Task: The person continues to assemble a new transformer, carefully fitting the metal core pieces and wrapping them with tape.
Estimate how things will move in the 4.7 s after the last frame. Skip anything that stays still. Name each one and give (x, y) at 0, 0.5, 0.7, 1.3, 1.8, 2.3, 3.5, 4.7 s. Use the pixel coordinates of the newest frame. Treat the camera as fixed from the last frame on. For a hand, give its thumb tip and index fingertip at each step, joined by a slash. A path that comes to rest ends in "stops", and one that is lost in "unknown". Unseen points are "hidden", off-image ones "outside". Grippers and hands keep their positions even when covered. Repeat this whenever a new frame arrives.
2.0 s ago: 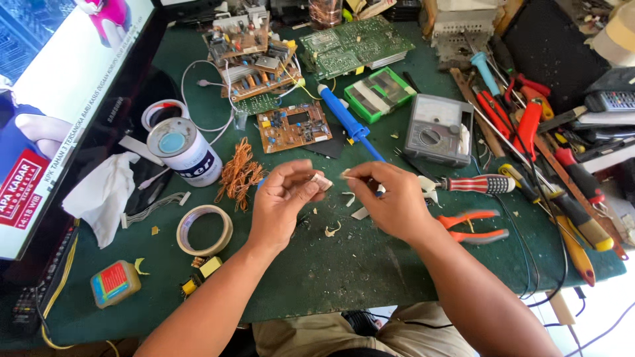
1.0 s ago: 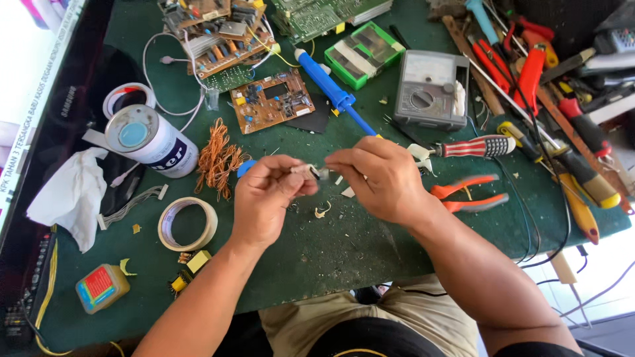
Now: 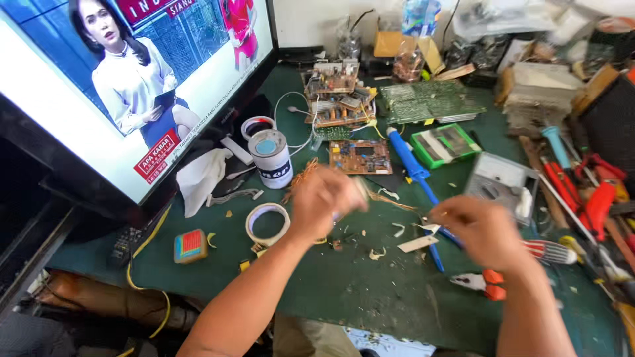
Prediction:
small cream transformer bobbin: (357, 193) (336, 184) (347, 245) (382, 268) outside (377, 307) (303, 248) (406, 323)
thin copper wire strand: (392, 202) (365, 212) (383, 273) (431, 312) (413, 353) (385, 347) (372, 316) (422, 339)
left hand: (352, 199)/(348, 193) (333, 196)/(329, 189) (342, 235)/(338, 234) (376, 281)/(376, 269) outside (372, 317)/(371, 313) (298, 259)/(293, 254) (396, 328)/(392, 318)
right hand: (435, 222)/(433, 222) (481, 311)/(477, 319) (541, 351)/(529, 341) outside (422, 352)/(419, 350) outside outside (435, 342)/(436, 346)

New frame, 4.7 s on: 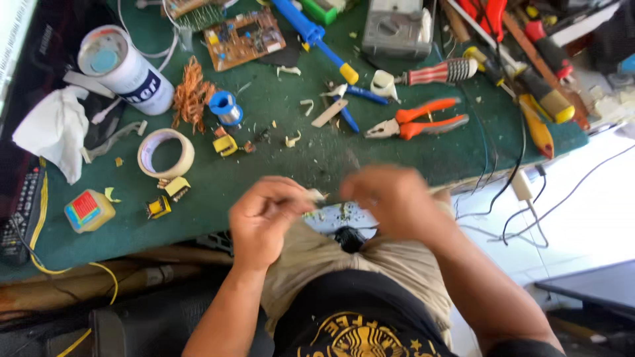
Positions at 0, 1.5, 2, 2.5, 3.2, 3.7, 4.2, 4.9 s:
small cream transformer bobbin: (315, 196) (220, 182) (304, 184) (324, 226) (292, 225) (259, 251) (204, 161) (249, 196)
thin copper wire strand: (332, 204) (313, 192) (319, 199) (356, 184) (370, 200) (379, 211) (321, 196) (355, 192)
left hand: (306, 205)/(300, 198) (223, 193)/(208, 187) (302, 193)/(298, 184) (319, 224)/(317, 227) (274, 223)/(282, 235) (240, 236)/(241, 242) (201, 177)/(197, 179) (246, 203)/(252, 190)
right hand: (345, 202)/(347, 205) (399, 202)/(399, 211) (336, 230)/(338, 202) (369, 178)/(365, 169) (478, 223)/(450, 221) (487, 199)/(481, 204) (491, 232)/(486, 231) (565, 206)/(554, 206)

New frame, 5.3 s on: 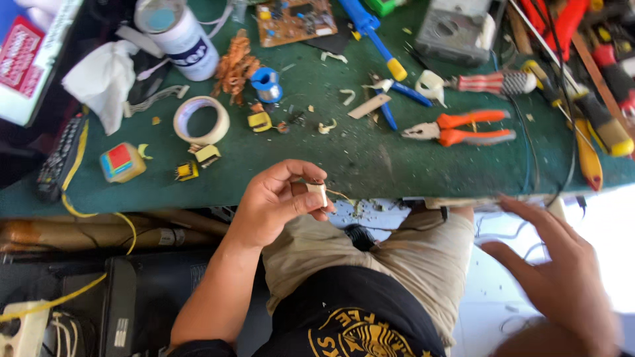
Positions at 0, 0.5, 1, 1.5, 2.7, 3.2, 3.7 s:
small cream transformer bobbin: (317, 194) (345, 219) (314, 160) (318, 152) stops
thin copper wire strand: (342, 196) (362, 219) (388, 211) (357, 254) (390, 244) (360, 222) (332, 201)
left hand: (319, 203)/(323, 186) (353, 228)/(350, 215) (316, 162)/(315, 148) (333, 265)/(330, 278) (354, 264)/(349, 290) (289, 268)/(299, 252) (265, 201)/(308, 191)
right hand: (477, 254)/(492, 207) (370, 227)/(368, 225) (418, 206)/(400, 198) (369, 258)/(372, 246) (424, 238)/(420, 229) unknown

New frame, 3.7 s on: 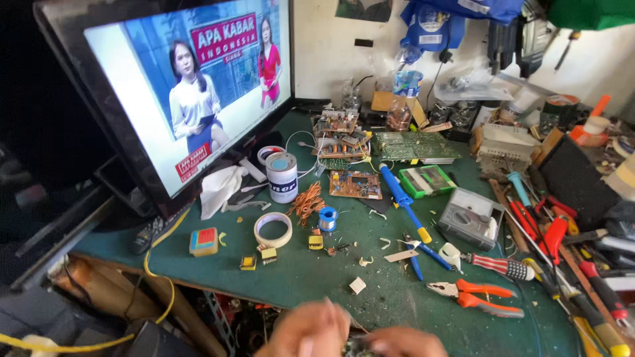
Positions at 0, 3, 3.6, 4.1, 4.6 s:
thin copper wire strand: (359, 327) hidden hidden (366, 263) (369, 208)

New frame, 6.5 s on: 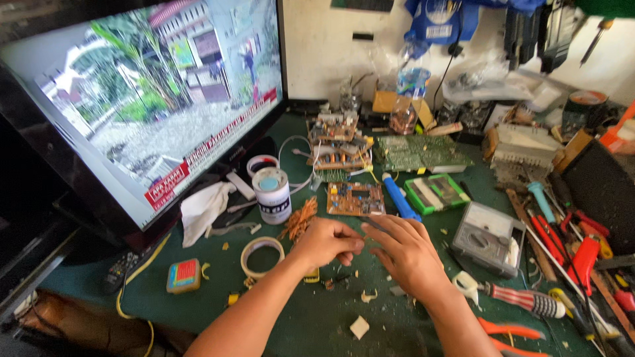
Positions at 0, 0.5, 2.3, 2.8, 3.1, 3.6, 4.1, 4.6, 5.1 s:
thin copper wire strand: (364, 236) (366, 244) hidden hidden hidden (362, 246) (367, 237) (374, 225) (368, 224)
right hand: (373, 252)/(368, 232) (379, 253)/(373, 249) unknown

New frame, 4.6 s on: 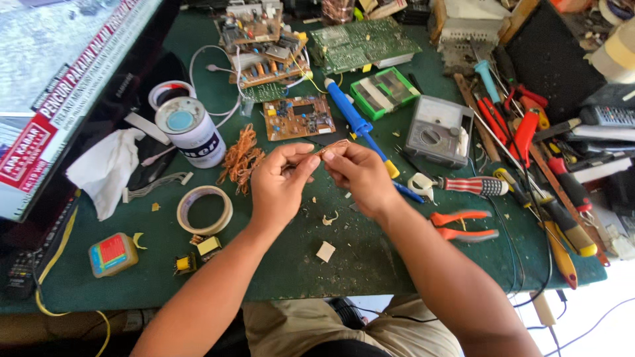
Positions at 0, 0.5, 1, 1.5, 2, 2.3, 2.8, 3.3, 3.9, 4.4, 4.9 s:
thin copper wire strand: (329, 148) (324, 147) (325, 167) (321, 165) (327, 168) (326, 169) (326, 163) (329, 174) (313, 151) (235, 130) (262, 151)
left hand: (315, 163)/(311, 155) (307, 163)/(294, 151) (319, 173)/(320, 167) (317, 174)/(307, 161) (320, 172)/(319, 171) (317, 173)/(322, 169) (311, 170)/(309, 160) (323, 181)/(322, 180) (302, 160)/(301, 158) (217, 142)/(218, 134) (331, 259)/(319, 239)
right hand: (328, 162)/(325, 165) (341, 156)/(337, 143) (333, 172)/(333, 176) (328, 173)/(322, 173) (330, 176)/(330, 172) (332, 178)/(333, 173) (339, 171)/(342, 147) (337, 181)/(337, 174) (342, 155)/(343, 143) (373, 138)/(375, 132) (379, 140)/(383, 141)

